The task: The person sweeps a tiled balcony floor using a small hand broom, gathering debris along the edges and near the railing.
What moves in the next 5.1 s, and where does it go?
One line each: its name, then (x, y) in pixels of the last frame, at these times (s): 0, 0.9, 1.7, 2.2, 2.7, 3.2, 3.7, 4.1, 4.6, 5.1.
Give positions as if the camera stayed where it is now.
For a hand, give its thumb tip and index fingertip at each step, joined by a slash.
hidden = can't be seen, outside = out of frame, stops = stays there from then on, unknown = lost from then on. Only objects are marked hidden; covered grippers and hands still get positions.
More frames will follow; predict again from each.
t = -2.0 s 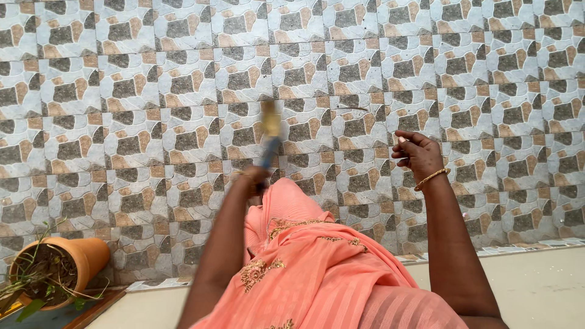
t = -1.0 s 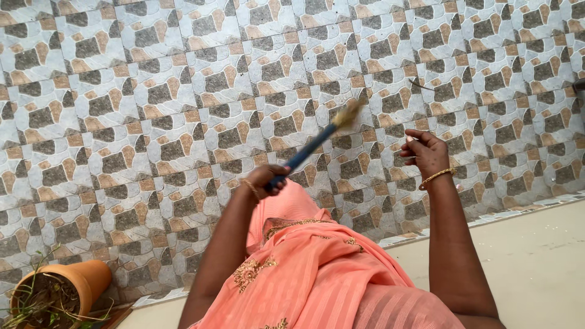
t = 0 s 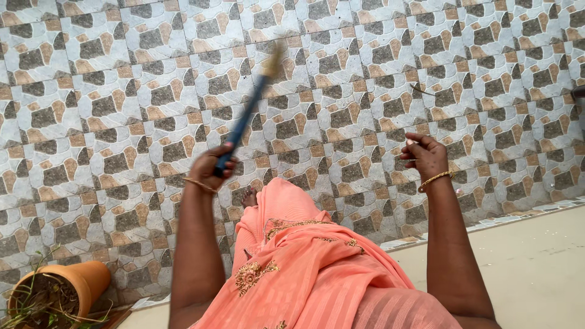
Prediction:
straw hand broom with blue handle: (250, 108) (235, 85) (322, 105) (240, 111) (184, 112) (186, 72) (165, 107) (253, 63) (203, 90) (258, 49)
left hand: (229, 145)/(231, 150) (219, 124)/(221, 130) (303, 142)/(302, 149) (248, 141)/(260, 144) (116, 111)/(129, 106) (103, 126)/(116, 118) (105, 126)/(118, 120) (106, 107)/(123, 105) (115, 101)/(132, 100) (130, 88)/(145, 88)
right hand: (410, 144)/(407, 136) (418, 143)/(416, 136) (386, 146)/(383, 139) (251, 135)/(257, 147) (213, 115)/(215, 123) (200, 89)/(208, 93) (190, 117)/(195, 119) (240, 83)/(244, 86) (225, 103)/(230, 108) (260, 90)/(264, 92)

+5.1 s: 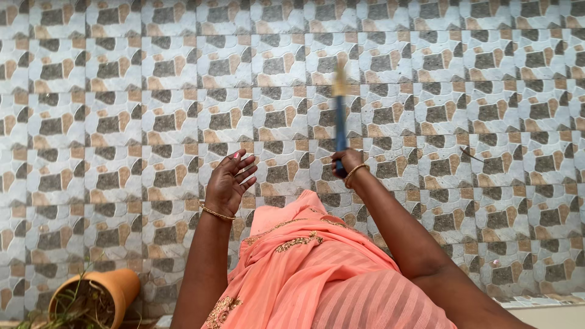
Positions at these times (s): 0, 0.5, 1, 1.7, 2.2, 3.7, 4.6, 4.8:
straw hand broom with blue handle: (340, 117) (363, 147) (334, 151) (331, 151) (390, 142) (323, 118) (340, 99) (283, 101)
left hand: (236, 154)/(244, 152) (254, 149)/(263, 146) (256, 148)/(263, 146) (251, 152)/(258, 151) (246, 158)/(255, 154) (198, 181)/(205, 177) (217, 164)/(224, 161) (223, 155)/(230, 152)
right hand: (335, 154)/(337, 155) (375, 166)/(373, 169) (364, 164)/(359, 169) (367, 171)/(364, 174) (359, 171)/(360, 172) (310, 136)/(313, 139) (321, 132)/(324, 132) (298, 140)/(301, 133)

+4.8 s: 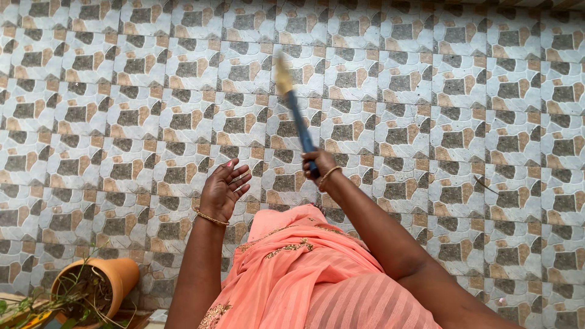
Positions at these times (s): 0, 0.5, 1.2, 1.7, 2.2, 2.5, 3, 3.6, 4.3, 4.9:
straw hand broom with blue handle: (295, 114) (364, 130) (324, 124) (296, 75) (203, 120) (265, 109) (196, 87) (270, 88) (266, 102) (215, 102)
left hand: (229, 163)/(237, 160) (225, 165)/(233, 162) (234, 147)/(241, 144) (289, 115)/(298, 137) (216, 143)/(218, 145) (272, 140)/(270, 147) (192, 135)/(195, 140) (242, 124)/(243, 125) (250, 126)/(250, 131) (223, 123)/(220, 128)
right hand: (305, 155)/(309, 148) (339, 146)/(341, 148) (325, 141)/(325, 143) (289, 127)/(286, 121) (365, 74)/(362, 70) (352, 82)/(351, 77) (378, 80)/(380, 75) (388, 82)/(389, 77) (405, 96)/(407, 91) (417, 115)/(419, 110)

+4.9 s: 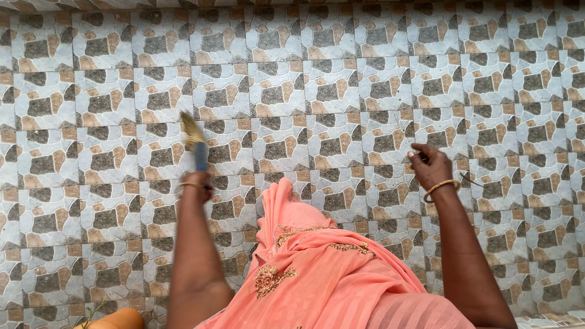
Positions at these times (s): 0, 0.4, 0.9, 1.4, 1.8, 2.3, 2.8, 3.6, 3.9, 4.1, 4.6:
straw hand broom with blue handle: (198, 154) (305, 124) (288, 130) (337, 129) (301, 134) (376, 137) (312, 152) (241, 148) (299, 118) (274, 102) (261, 102)
left hand: (210, 174)/(208, 179) (283, 156)/(284, 162) (275, 158)/(283, 163) (248, 170)/(247, 164) (265, 158)/(266, 151) (258, 164)/(260, 158) (253, 167)/(256, 162) (201, 158)/(207, 152) (190, 151)/(197, 146) (195, 135)/(203, 131) (163, 134)/(170, 131)
right hand: (411, 155)/(412, 148) (342, 162)/(341, 163) (296, 160)/(296, 162) (335, 142)/(335, 147) (311, 164)/(313, 167) (353, 156)/(357, 157) (334, 162)/(332, 166) (268, 159)/(271, 163) (289, 143)/(291, 144) (270, 145)/(276, 142) (262, 121)/(265, 124)

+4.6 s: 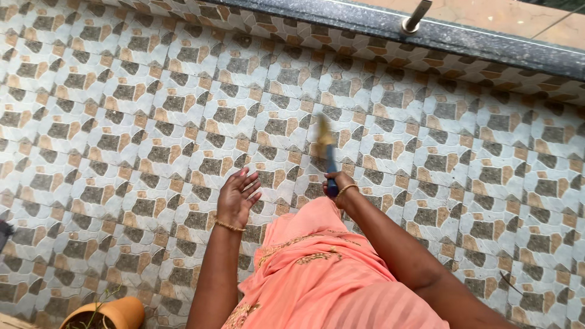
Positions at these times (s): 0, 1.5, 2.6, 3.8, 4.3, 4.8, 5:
straw hand broom with blue handle: (329, 157) (383, 140) (412, 141) (368, 173) (393, 109) (433, 128) (417, 97)
left hand: (243, 174)/(247, 170) (267, 157)/(270, 154) (293, 156)/(296, 154) (301, 150)/(305, 148) (314, 131)/(318, 129) (335, 127)/(335, 127) (359, 122)/(358, 130)
right hand: (325, 175)/(326, 178) (383, 157)/(383, 163) (390, 176)/(392, 177) (393, 191)/(390, 198) (380, 148)/(382, 149) (389, 142)/(391, 145) (369, 125)/(377, 127)

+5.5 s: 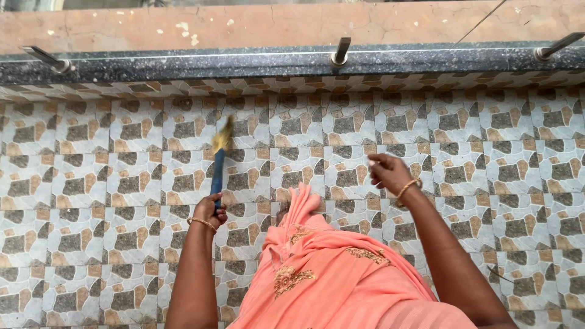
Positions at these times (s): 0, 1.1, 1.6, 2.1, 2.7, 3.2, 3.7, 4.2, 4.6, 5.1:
straw hand broom with blue handle: (218, 165) (235, 138) (202, 136) (208, 122) (366, 129) (319, 136) (391, 141) (354, 133) (414, 117) (424, 122)
left hand: (220, 194)/(219, 198) (247, 164)/(243, 167) (166, 166)/(168, 167) (218, 142)/(217, 147) (345, 157)/(344, 163) (291, 139)/(297, 148) (291, 136)/(296, 140) (316, 126)/(319, 129) (308, 131)/(310, 134) (334, 117)/(335, 120)
right hand: (370, 167)/(367, 159) (393, 173)/(395, 166) (397, 171)/(400, 165) (404, 189)/(409, 184) (361, 161)/(348, 173) (313, 164)/(314, 169) (360, 162)/(362, 163) (355, 151)/(355, 153) (383, 143)/(387, 144) (401, 149)/(403, 150)

